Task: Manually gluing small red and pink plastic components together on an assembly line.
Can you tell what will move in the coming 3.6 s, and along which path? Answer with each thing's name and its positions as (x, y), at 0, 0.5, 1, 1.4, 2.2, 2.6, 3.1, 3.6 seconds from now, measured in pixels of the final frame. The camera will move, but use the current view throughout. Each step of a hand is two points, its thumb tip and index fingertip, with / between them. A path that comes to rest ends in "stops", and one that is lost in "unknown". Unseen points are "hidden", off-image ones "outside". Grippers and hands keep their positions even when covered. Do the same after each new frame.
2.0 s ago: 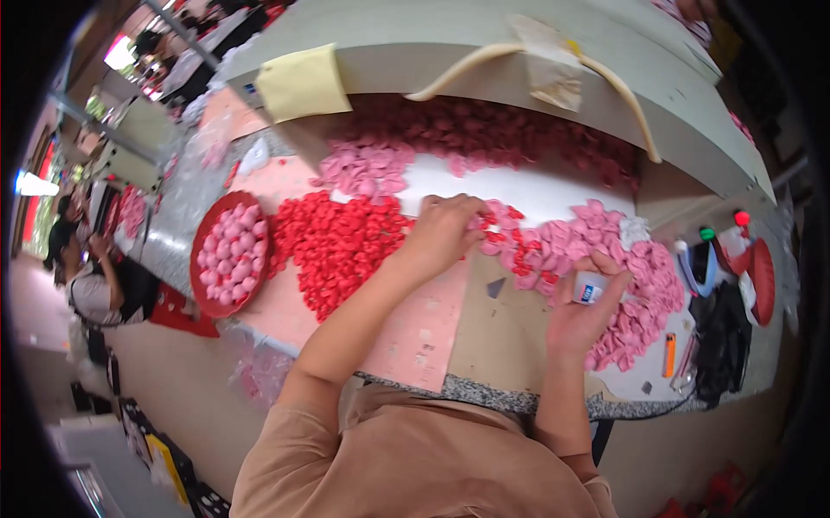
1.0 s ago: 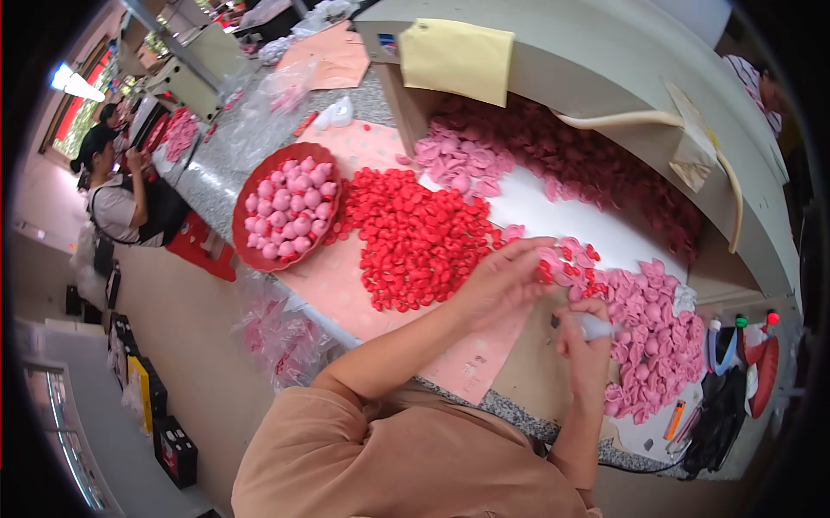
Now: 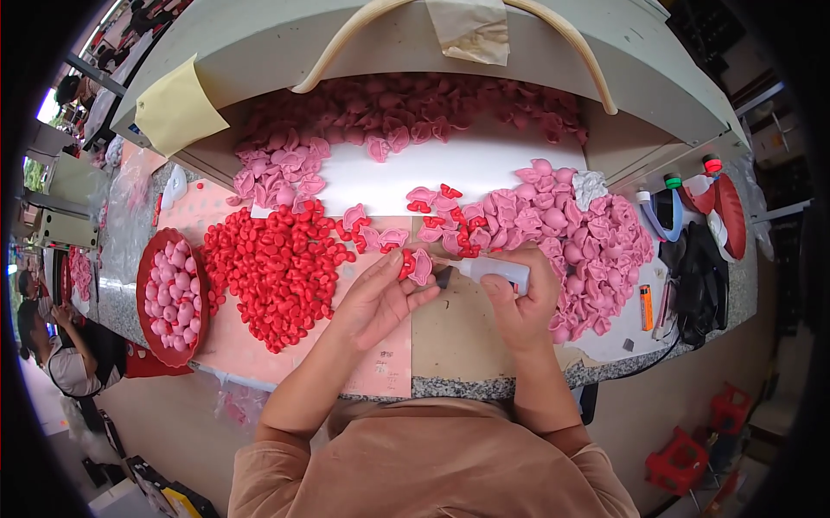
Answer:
small translucent glue bottle: (495, 272) (485, 274) (484, 274) (484, 273) (485, 275) (482, 276) (479, 279) (475, 283)
left hand: (392, 255)/(417, 246) (394, 255)/(421, 246) (395, 252)/(425, 247) (395, 252)/(425, 250) (393, 252)/(423, 247) (392, 253)/(416, 245) (388, 254)/(410, 235) (386, 253)/(406, 231)
right hand: (477, 277)/(498, 260) (470, 279)/(488, 262) (468, 279)/(486, 260) (467, 279)/(486, 260) (465, 280)/(487, 260) (460, 285)/(485, 263) (457, 285)/(481, 265) (451, 292)/(476, 268)

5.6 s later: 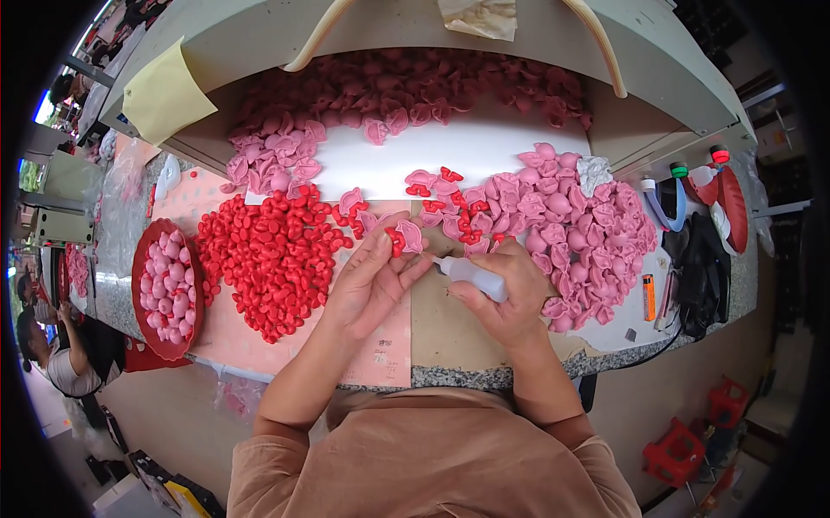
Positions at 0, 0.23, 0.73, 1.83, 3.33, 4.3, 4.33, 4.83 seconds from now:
small translucent glue bottle: (472, 276) (470, 276) (473, 272) (580, 268) (515, 315) (485, 272) (484, 272) (487, 264)
pink plastic half-shell with red feet: (405, 238) (407, 239) (408, 240) (396, 238) (397, 233) (423, 256) (424, 255) (432, 260)
plain pink plastic half-shell: hidden hidden hidden (549, 309) (489, 296) (442, 254) stops
left hand: (381, 236)/(404, 214) (384, 237)/(405, 215) (387, 239)/(408, 217) (371, 237)/(391, 217) (369, 229)/(394, 219) (404, 250)/(427, 229) (405, 251)/(428, 229) (413, 261)/(426, 237)
right hand: (446, 287)/(475, 260) (443, 291)/(473, 259) (451, 286)/(476, 258) (549, 251)/(566, 241) (495, 319)/(492, 299) (442, 276)/(448, 243) (442, 276)/(447, 242) (447, 271)/(449, 238)

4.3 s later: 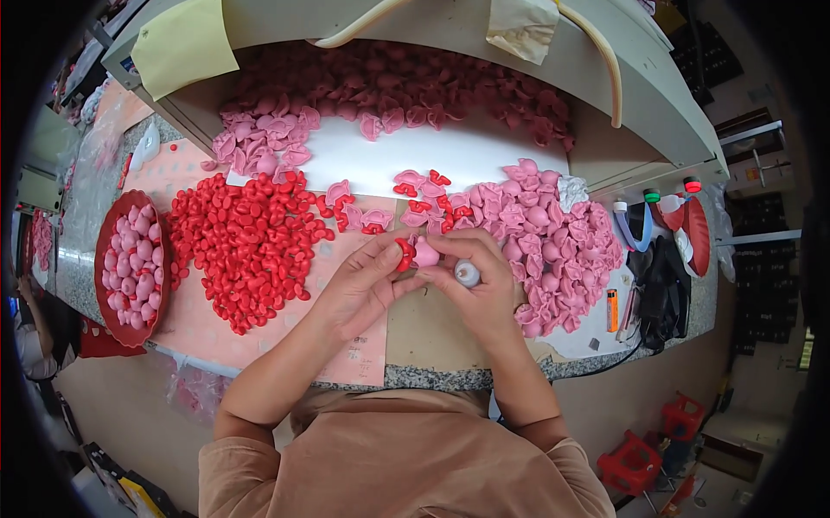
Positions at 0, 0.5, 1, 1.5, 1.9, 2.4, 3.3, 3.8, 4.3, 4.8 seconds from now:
pink plastic half-shell with red feet: (409, 253) (416, 258) (426, 265) (427, 267) (429, 268) (420, 270) (408, 275) (399, 269) stops
plain pink plastic half-shell: (425, 253) (427, 255) (437, 268) (440, 271) (440, 273) (433, 273) (410, 270) (399, 265) stops
left hand: (392, 247)/(414, 228) (397, 257)/(411, 236) (425, 296)/(420, 256) (421, 290)/(415, 258) (421, 292)/(418, 262) (419, 290)/(415, 256) (387, 278)/(389, 263) (375, 270)/(379, 257) (377, 268)/(382, 258) (375, 262)/(382, 251)
right hand: (424, 274)/(434, 241) (430, 270)/(434, 238) (440, 275)/(432, 253) (438, 286)/(432, 256) (435, 288)/(431, 253) (427, 290)/(431, 254) (407, 294)/(418, 260) (406, 286)/(414, 268) (406, 287)/(414, 269) (403, 282)/(410, 257)

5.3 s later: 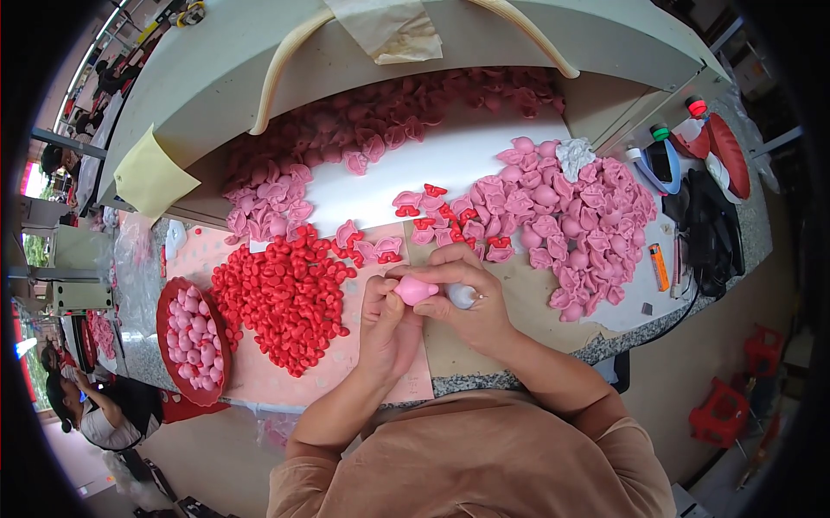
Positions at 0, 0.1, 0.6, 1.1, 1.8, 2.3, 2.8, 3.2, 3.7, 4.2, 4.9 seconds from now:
small translucent glue bottle: (460, 295) (461, 295) (460, 291) (466, 289) (463, 288) (463, 288) (463, 298) (463, 294) (475, 278) (474, 275) (468, 285)
pink plastic half-shell with red feet: (412, 293) (413, 292) (404, 280) (405, 282) (423, 278) (423, 274) (424, 284) (423, 281) (426, 283) (427, 283) (427, 299)
plain pink plastic half-shell: (415, 287) (415, 287) (408, 280) (409, 284) (412, 274) (419, 282) (418, 290) (418, 286) (429, 278) (430, 276) (431, 291)
left hand: (390, 299)/(393, 285) (390, 298)/(392, 285) (384, 286)/(387, 274) (388, 290)/(388, 278) (409, 292)/(406, 256) (406, 286)/(412, 262) (403, 294)/(408, 270) (403, 291)/(407, 268) (403, 286)/(408, 268) (412, 289)/(416, 273) (416, 303)/(415, 291)
right hand: (415, 309)/(414, 273) (415, 308)/(414, 272) (415, 299)/(414, 271) (421, 297)/(422, 280) (425, 295)/(426, 263) (427, 297)/(424, 260) (424, 304)/(425, 268) (425, 302)/(424, 267) (439, 293)/(433, 261) (442, 288)/(429, 267) (440, 303)/(432, 288)

